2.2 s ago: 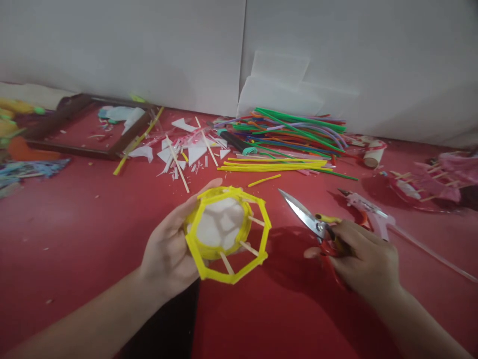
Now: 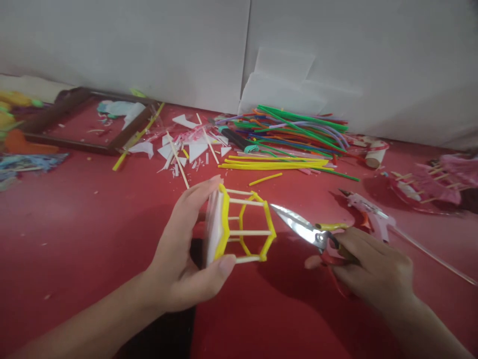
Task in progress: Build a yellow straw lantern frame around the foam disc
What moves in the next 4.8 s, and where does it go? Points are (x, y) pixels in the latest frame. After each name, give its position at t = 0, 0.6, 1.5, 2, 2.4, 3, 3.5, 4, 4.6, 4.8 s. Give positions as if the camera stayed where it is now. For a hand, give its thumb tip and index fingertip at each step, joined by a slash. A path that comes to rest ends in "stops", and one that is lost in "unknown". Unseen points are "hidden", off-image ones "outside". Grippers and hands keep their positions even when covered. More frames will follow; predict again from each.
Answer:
yellow straw lantern frame with foam base: (238, 226) (242, 210) (241, 213) (240, 208) (222, 206) (198, 202) (218, 209) (215, 213) (219, 208) (218, 212)
scissors with red and yellow handles: (320, 239) (323, 231) (324, 233) (332, 230) (335, 228) (331, 229) (328, 230) (328, 229) (324, 239) (324, 238)
left hand: (227, 256)/(218, 183) (234, 244)/(265, 258) (241, 245)/(272, 263) (236, 243)/(268, 258) unknown
right hand: (312, 244)/(334, 255) (323, 236)/(328, 239) (326, 240)/(340, 247) (326, 234)/(342, 249) (326, 231)/(342, 245) (323, 234)/(341, 248) (317, 239)/(339, 250) (319, 236)/(336, 248) (318, 241)/(339, 261) (322, 239)/(340, 261)

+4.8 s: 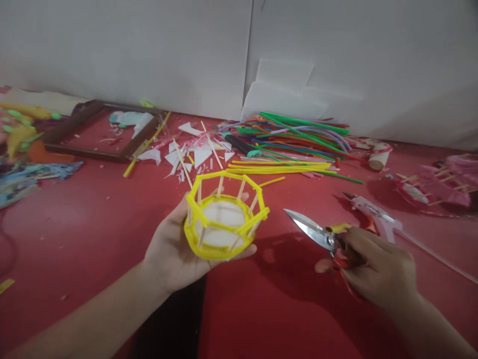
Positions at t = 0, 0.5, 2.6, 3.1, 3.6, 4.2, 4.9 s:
yellow straw lantern frame with foam base: (224, 215) (227, 219) hidden hidden (244, 244) (224, 218) (221, 215)
right hand: (327, 242)/(346, 264) (318, 260)/(344, 265) (320, 252)/(335, 259) (315, 255)/(335, 261) (319, 249)/(348, 264) (314, 250)/(343, 258) (309, 254)/(338, 256)

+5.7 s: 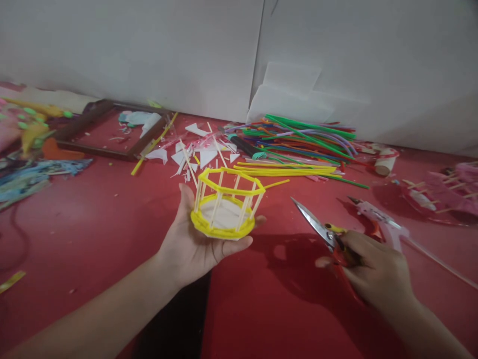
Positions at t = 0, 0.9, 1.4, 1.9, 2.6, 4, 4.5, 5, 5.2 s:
yellow straw lantern frame with foam base: (226, 204) (239, 210) (244, 196) (258, 228) (257, 226) (257, 232) (261, 240) (258, 239) (259, 235)
scissors with red and yellow handles: (331, 239) (332, 237) (332, 235) (334, 233) (330, 231) (359, 214) (342, 185) (328, 161) (323, 153)
left hand: (208, 185)/(242, 194) (207, 185)/(240, 194) (219, 191)/(231, 197) (260, 270)/(240, 198) (256, 258)/(233, 195) (260, 269)/(243, 201) (259, 288)/(245, 204) (262, 284)/(243, 202) (266, 277)/(247, 206)
right hand: (313, 259)/(341, 260) (315, 257)/(337, 255) (319, 254)/(337, 253) (321, 249)/(341, 255) (318, 244)/(337, 253) (350, 232)/(360, 225) unknown

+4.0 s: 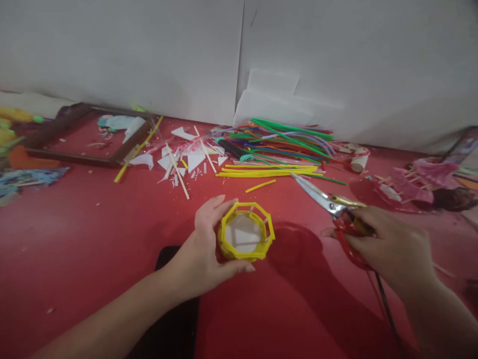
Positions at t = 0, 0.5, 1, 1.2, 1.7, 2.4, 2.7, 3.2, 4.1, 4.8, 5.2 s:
yellow straw lantern frame with foam base: (246, 232) (250, 239) (247, 239) (248, 235) (255, 233) (262, 237) stops
scissors with red and yellow handles: (335, 209) (320, 184) (308, 162) (303, 154) stops
short yellow straw piece: (261, 185) (261, 185) (261, 185) (260, 185) (289, 180) (284, 230) (285, 223) (281, 227) (272, 229) stops
left hand: (250, 268)/(231, 204) (250, 286)/(234, 206) (253, 282)/(232, 205) (256, 275)/(236, 208) (264, 293)/(230, 206) (250, 219)/(244, 222) (244, 221)/(244, 222) (242, 221)/(241, 225) (242, 229)/(233, 230) stops

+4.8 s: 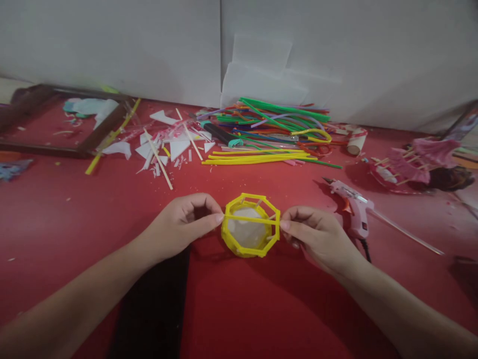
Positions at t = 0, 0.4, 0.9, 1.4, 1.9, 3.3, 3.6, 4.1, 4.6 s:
yellow straw lantern frame with foam base: (250, 226) (250, 226) (250, 226) (250, 226) (251, 225) (253, 218) (242, 206) (180, 163) (174, 162)
short yellow straw piece: (252, 219) (252, 220) (252, 220) (252, 221) (253, 219) (254, 218) (276, 195) (265, 209) (264, 209)
left hand: (227, 221)/(216, 223) (228, 219)/(217, 222) (229, 219)/(217, 222) (229, 220)/(216, 223) (229, 220)/(218, 222) (228, 219)/(217, 220) (225, 220)/(207, 193) (166, 175)/(143, 149) (173, 190)/(155, 161)
right hand: (276, 222)/(280, 228) (277, 224)/(281, 230) (277, 224)/(283, 230) (277, 224)/(283, 231) (276, 222)/(282, 228) (281, 219)/(283, 223) (299, 201)/(302, 206) (292, 201)/(286, 206) (274, 148)/(270, 155)

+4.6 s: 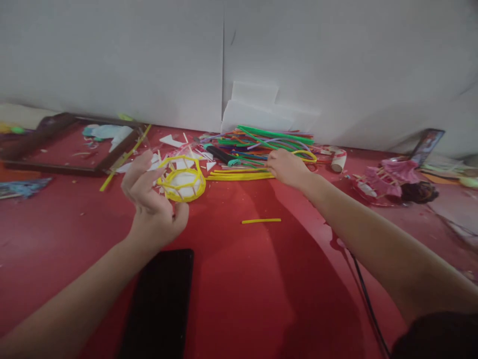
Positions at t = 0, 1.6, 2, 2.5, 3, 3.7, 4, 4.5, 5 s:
scissors with red and yellow handles: (293, 155) (289, 154) (304, 147) (302, 191) (298, 270) (292, 267) (291, 268) (288, 260) (287, 258)
long yellow straw: hidden (225, 238) (206, 237) (207, 241) (217, 246) (227, 244) stops
left hand: (181, 204)/(171, 179) (224, 239)/(228, 245) (221, 230)/(221, 236) (226, 230)/(224, 238) (232, 236)/(231, 244) stops
right hand: (269, 166)/(266, 173) (293, 162)/(293, 154) (313, 161)/(322, 159) unknown

